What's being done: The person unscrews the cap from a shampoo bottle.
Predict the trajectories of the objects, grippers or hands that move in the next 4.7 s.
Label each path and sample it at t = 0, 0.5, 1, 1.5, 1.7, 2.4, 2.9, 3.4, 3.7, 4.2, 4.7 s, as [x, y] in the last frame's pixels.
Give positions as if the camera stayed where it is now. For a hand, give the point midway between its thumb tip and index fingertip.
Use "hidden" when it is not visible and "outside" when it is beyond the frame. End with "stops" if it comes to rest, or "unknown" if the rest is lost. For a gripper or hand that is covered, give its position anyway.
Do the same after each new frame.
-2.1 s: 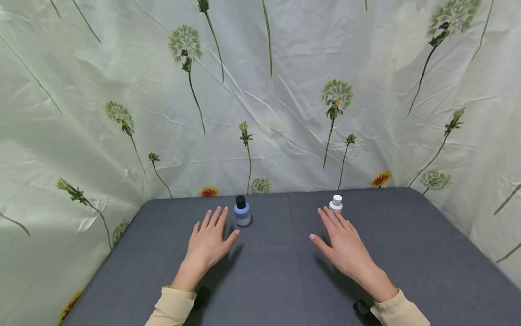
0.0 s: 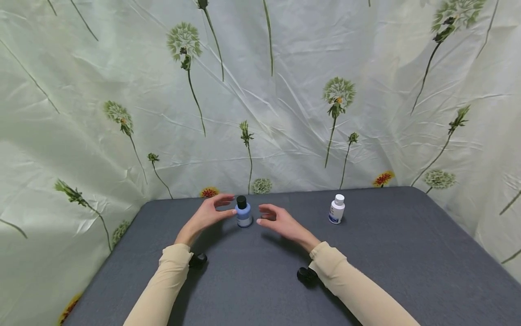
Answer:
blue shampoo bottle: [243, 216] [243, 216] [244, 216] [243, 216] [244, 216] [244, 218] [247, 219] [253, 221] [259, 221] [271, 227] [277, 236]
black bottle cap: [242, 201] [242, 201] [242, 202] [242, 201] [242, 202] [243, 202] [244, 203] [252, 205] [257, 205] [269, 210] [274, 219]
left hand: [233, 205] [236, 203] [240, 201] [240, 202] [240, 201] [240, 203] [243, 202] [250, 203] [256, 205] [266, 210] [271, 219]
right hand: [256, 214] [250, 213] [244, 214] [240, 213] [240, 213] [241, 215] [243, 215] [250, 216] [256, 217] [267, 223] [273, 231]

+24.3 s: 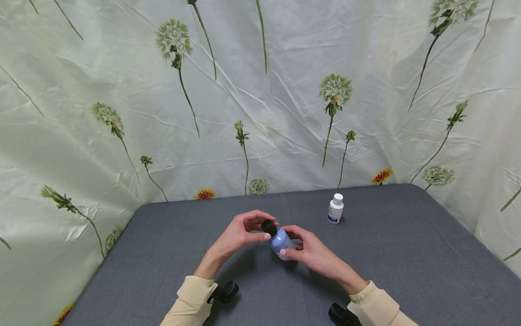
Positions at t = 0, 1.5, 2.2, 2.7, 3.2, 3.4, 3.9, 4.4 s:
black bottle cap: [269, 227] [264, 221] [260, 220] [260, 220] [259, 219] [260, 220] [258, 221] [256, 224]
left hand: [271, 230] [265, 221] [261, 222] [261, 222] [262, 221] [262, 221] [259, 222] [257, 224]

